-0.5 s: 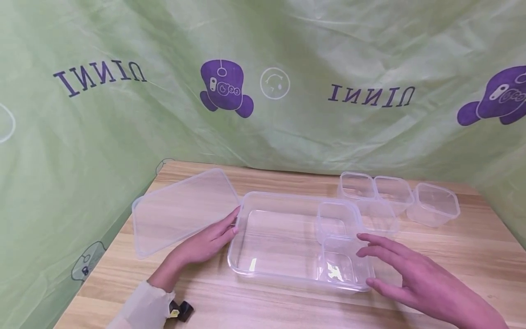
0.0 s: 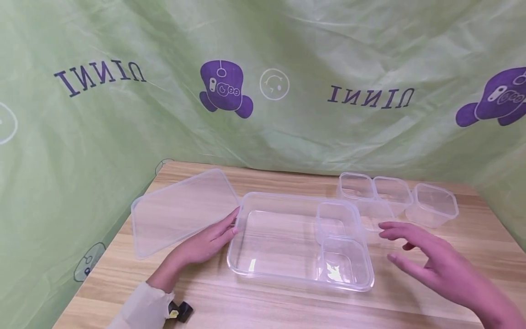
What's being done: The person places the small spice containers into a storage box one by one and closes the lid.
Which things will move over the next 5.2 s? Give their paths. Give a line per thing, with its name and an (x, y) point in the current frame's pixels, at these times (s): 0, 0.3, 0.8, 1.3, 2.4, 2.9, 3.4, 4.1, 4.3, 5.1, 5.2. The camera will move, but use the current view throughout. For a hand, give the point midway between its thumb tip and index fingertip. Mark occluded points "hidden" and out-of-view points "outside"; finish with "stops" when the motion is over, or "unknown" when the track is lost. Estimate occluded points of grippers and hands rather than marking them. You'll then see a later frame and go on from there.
right hand: (387, 250) (404, 236) (429, 219) (455, 212) (445, 212) (442, 214) (440, 215) (441, 221) (443, 224) (453, 225) (456, 224)

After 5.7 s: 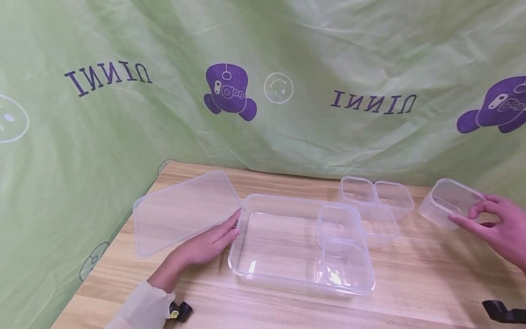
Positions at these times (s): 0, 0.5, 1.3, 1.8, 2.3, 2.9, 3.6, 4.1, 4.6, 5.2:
small clear plastic container: (451, 204) (441, 195) (376, 207) (344, 212) (328, 213) (315, 211) (308, 217) (304, 218) stops
right hand: (467, 220) (460, 213) (394, 228) (365, 232) (347, 229) (332, 229) (322, 234) (317, 235) (315, 238) (314, 239)

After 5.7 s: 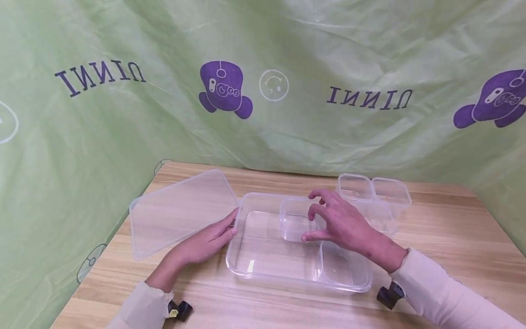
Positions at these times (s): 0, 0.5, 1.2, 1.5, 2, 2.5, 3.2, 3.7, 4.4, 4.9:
right hand: (309, 233) (310, 234) (311, 235) (309, 233) (313, 219) (347, 202) (382, 193) (396, 195) (399, 200) (404, 209)

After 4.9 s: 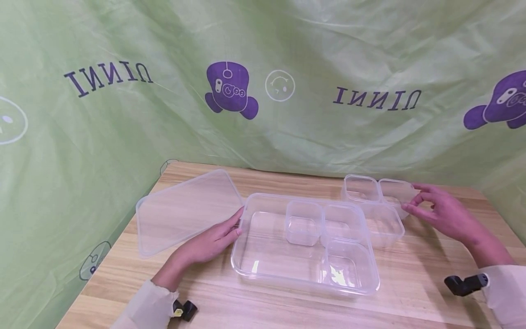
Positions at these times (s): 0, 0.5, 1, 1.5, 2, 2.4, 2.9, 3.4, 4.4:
small clear plastic container: (397, 197) (397, 198) (398, 198) (397, 198) (396, 198) (396, 197) (401, 194) (414, 184) (380, 184)
right hand: (412, 211) (408, 212) (412, 213) (409, 212) (409, 212) (410, 212) (416, 208) (431, 198) (397, 203)

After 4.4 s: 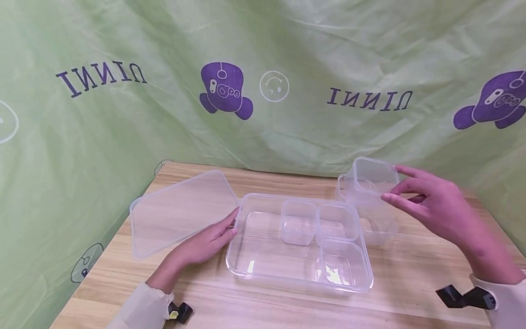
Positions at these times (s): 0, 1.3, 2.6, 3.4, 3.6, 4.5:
small clear plastic container: (371, 183) (322, 217) (297, 245) (297, 252) stops
right hand: (389, 201) (341, 238) (315, 272) (313, 278) (313, 279) (309, 281)

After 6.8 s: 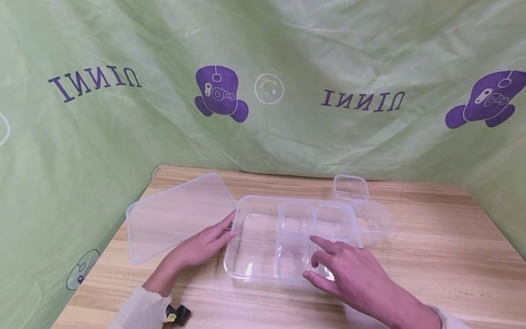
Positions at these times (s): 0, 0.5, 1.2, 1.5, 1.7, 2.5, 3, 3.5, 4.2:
right hand: (311, 274) (315, 259) (348, 231) (358, 227) (365, 222) (375, 214) (377, 215) (382, 221) (389, 226)

